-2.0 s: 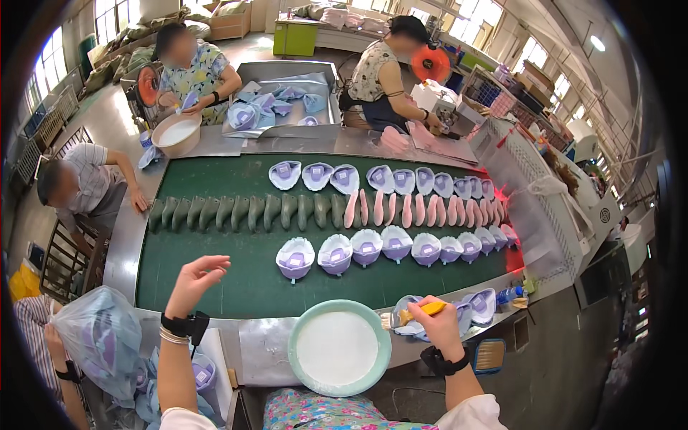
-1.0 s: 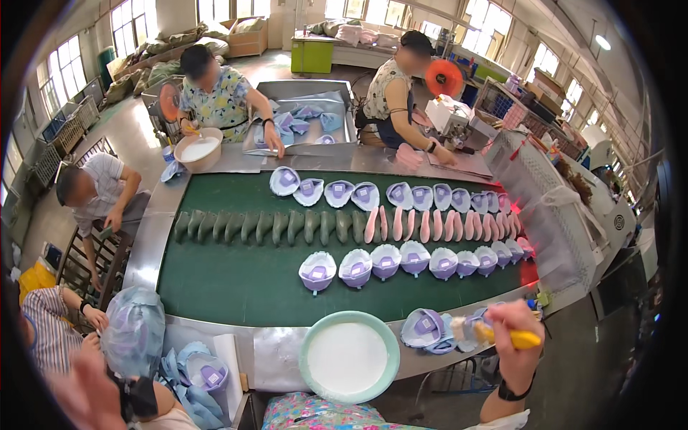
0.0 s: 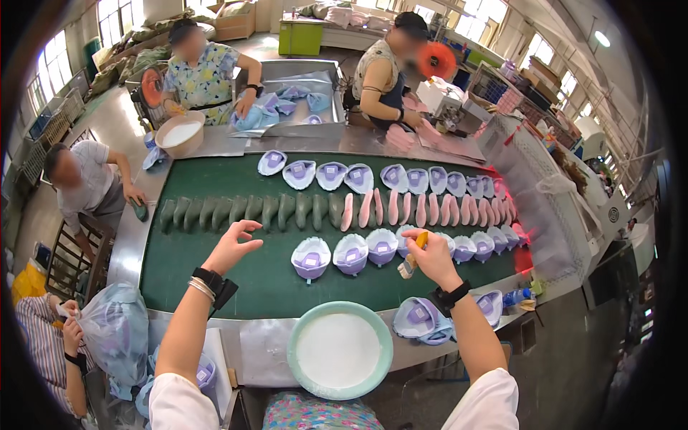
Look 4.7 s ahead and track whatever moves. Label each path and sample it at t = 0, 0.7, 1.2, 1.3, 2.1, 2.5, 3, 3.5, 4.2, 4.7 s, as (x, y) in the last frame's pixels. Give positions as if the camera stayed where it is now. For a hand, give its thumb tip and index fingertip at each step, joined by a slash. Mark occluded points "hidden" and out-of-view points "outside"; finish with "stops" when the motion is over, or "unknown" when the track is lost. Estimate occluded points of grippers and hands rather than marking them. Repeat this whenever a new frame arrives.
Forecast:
yellow-handled glue brush: (414, 254) (400, 223) (379, 314) (372, 322) (412, 336) (373, 337) (343, 328) (275, 312) (242, 315) (243, 347)
blue and purple shoe upper: (203, 371) (203, 371) (203, 371) (203, 371) (203, 371) (203, 371) (195, 360) (222, 287) (175, 276) (189, 299)
left hand: (260, 244)/(259, 229) (342, 269)/(344, 259) (312, 298)/(314, 289) (298, 304)/(301, 296) outside (272, 401)/(271, 385) (185, 350)/(179, 346) (214, 277)/(214, 271) (197, 286)/(201, 270) (235, 346)/(230, 314)
right hand: (410, 240)/(407, 237) (390, 223)/(399, 227) (381, 308)/(386, 307) (373, 313)/(376, 311) (416, 328)/(411, 330) (383, 327)/(380, 332) (335, 313)/(338, 319) (251, 314)/(248, 293) (234, 319)/(229, 308) (226, 354)/(232, 345)

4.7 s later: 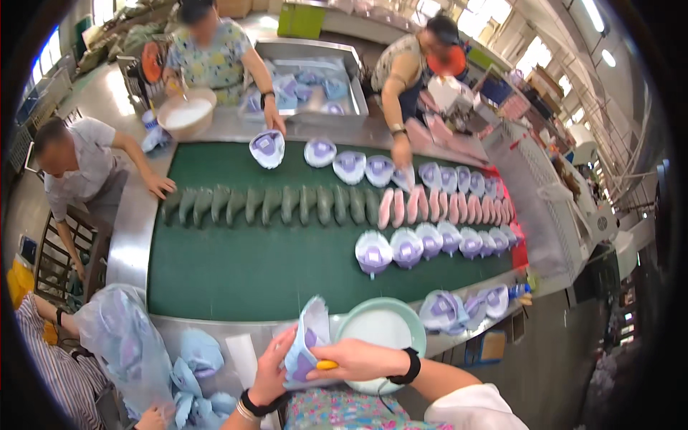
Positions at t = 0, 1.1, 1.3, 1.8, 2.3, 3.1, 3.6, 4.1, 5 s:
yellow-handled glue brush: (328, 365) (403, 349) (410, 351) (413, 351) (413, 359) (403, 350) (411, 345) (429, 344) (449, 338)
blue and purple shoe upper: (307, 342) (378, 398) (396, 380) hidden hidden (372, 397) (370, 379) (389, 369) (388, 365)
left hand: (302, 362)/(296, 330) (356, 382)/(357, 375) (361, 363)/(361, 355) (363, 365)/(357, 355) (350, 390)/(345, 381) (360, 405)/(347, 390) (352, 387)/(347, 374) (365, 380)/(362, 361) (363, 358)/(373, 356)
right hand: (313, 377)/(312, 365) (400, 349)/(400, 347) (407, 352)/(407, 349) (410, 350)/(407, 346) (413, 362)/(414, 355) (401, 352)/(402, 346) (410, 350)/(411, 342) (428, 345)/(429, 341) (447, 344)/(448, 336)

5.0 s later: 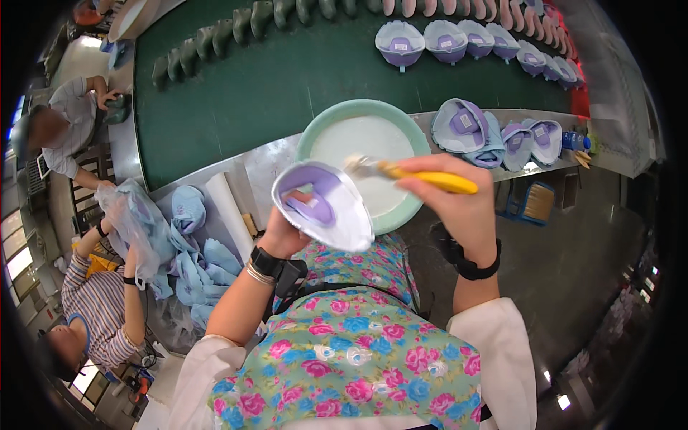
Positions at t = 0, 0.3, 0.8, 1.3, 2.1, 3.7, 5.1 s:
yellow-handled glue brush: (409, 174) (387, 159) (465, 162) (451, 151) (322, 163) (384, 170) (408, 158)
blue and purple shoe upper: (323, 205) (357, 216) (331, 53) (420, 39) stops
blue and purple shoe upper: (188, 207) (188, 207) (188, 207) (188, 207) (179, 185) (305, 243) (318, 203)
left hand: (299, 191)/(321, 188) (342, 201)/(347, 214) (312, 67)/(316, 60) (325, 89)/(314, 73) (191, 201)/(171, 182) (291, 258)/(290, 238) (296, 208)/(311, 203)
right hand: (402, 184)/(405, 169) (387, 170)/(387, 160) (466, 151)/(467, 157) (460, 142)/(458, 149) (317, 143)/(312, 151) (383, 173)/(387, 166) (405, 168)/(406, 160)

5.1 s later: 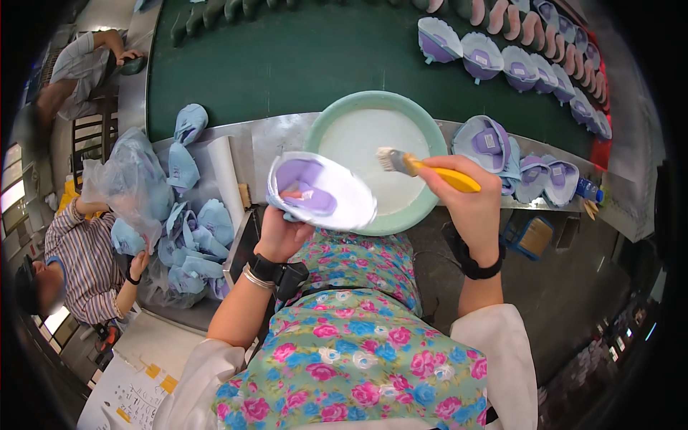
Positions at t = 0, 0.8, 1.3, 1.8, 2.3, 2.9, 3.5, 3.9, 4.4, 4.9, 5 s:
yellow-handled glue brush: (427, 170) (495, 176) (485, 167) (411, 143) (291, 200) (408, 180) (387, 190) (417, 204) (443, 182) (421, 175) (445, 195)
blue and purple shoe upper: (319, 192) (369, 39) (420, 32) stops
blue and purple shoe upper: (190, 124) (190, 124) (190, 124) (206, 90) (255, 144) (277, 276) (340, 208) (342, 188) (334, 178) (356, 213) (350, 185)
left hand: (296, 192)/(312, 190) (347, 60)/(344, 45) (355, 70)/(351, 58) (220, 118)/(206, 94) (253, 203)/(256, 146) (269, 290)/(284, 266) (314, 210)/(326, 192) (320, 199)/(321, 166) (293, 178)/(309, 179) (338, 195)/(356, 194) (324, 162)/(341, 159)
right hand: (421, 179)/(424, 171) (503, 168)/(499, 176) (498, 156)/(492, 163) (394, 121)/(387, 123) (275, 215)/(260, 173) (402, 176)/(407, 174) (392, 200)/(394, 183) (413, 197)/(419, 201) (436, 181)/(442, 178) (417, 175)/(422, 173) (450, 182)/(453, 188)

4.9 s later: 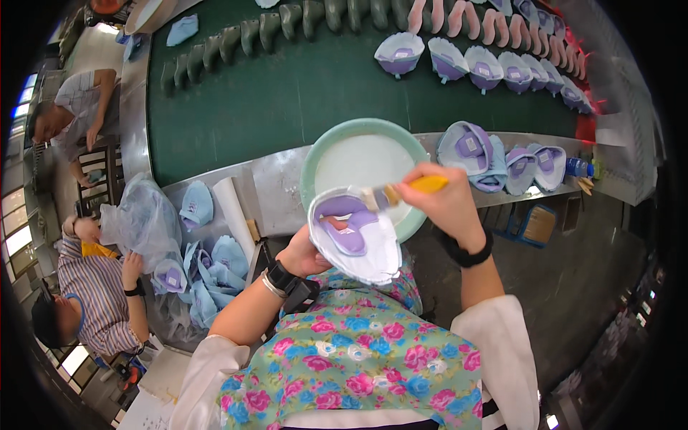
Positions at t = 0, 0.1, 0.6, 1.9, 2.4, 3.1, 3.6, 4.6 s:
yellow-handled glue brush: (403, 191) (428, 205) (450, 188) (291, 258) (394, 201) (395, 195) (403, 240) (442, 196)
blue and purple shoe upper: (354, 233) (346, 208) (351, 63) (378, 63) stops
blue and purple shoe upper: (197, 204) (197, 204) (197, 204) (286, 218) (295, 293) (345, 232) (332, 206) (342, 201)
left hand: (335, 220)/(352, 217) (320, 192)/(334, 187) (348, 86)/(344, 76) (268, 253)/(246, 201) (283, 296)/(293, 274) (327, 237)/(328, 208) (317, 223)/(307, 190) (336, 186)/(349, 187)
right hand: (399, 192)/(404, 189) (431, 192)/(435, 197) (455, 177)/(456, 183) (280, 266)/(271, 244) (389, 201)/(394, 196) (397, 205)/(398, 192) (399, 233)/(405, 231) (433, 189)/(440, 190)

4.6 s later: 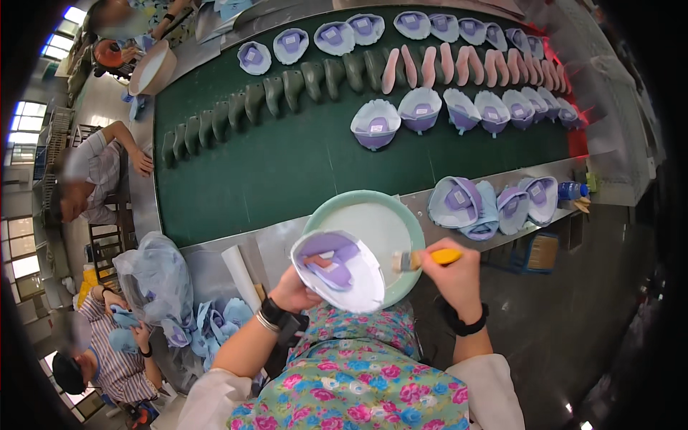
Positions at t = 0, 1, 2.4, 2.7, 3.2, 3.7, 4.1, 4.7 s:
yellow-handled glue brush: (427, 259) (444, 235) (259, 322) (294, 331) (317, 361) (366, 330) (396, 255) (370, 265)
blue and purple shoe upper: (338, 270) (329, 128) hidden (364, 123) stops
blue and purple shoe upper: hidden hidden (223, 295) (258, 280) (279, 301) (310, 323) (324, 350) (345, 291)
left hand: (330, 257)/(343, 256) (325, 150)/(318, 140) (212, 292)/(216, 278) (182, 284)/(185, 260) (285, 344)/(275, 314) (314, 339)/(292, 305) (311, 353)/(306, 336) (330, 297)/(327, 270)
right hand: (418, 253)/(425, 253) (449, 222)/(453, 229) (256, 324)/(234, 315) (291, 325)/(277, 318) (301, 364)/(280, 344) (345, 337)/(339, 323) (392, 254)/(394, 250) (376, 273)/(373, 258)

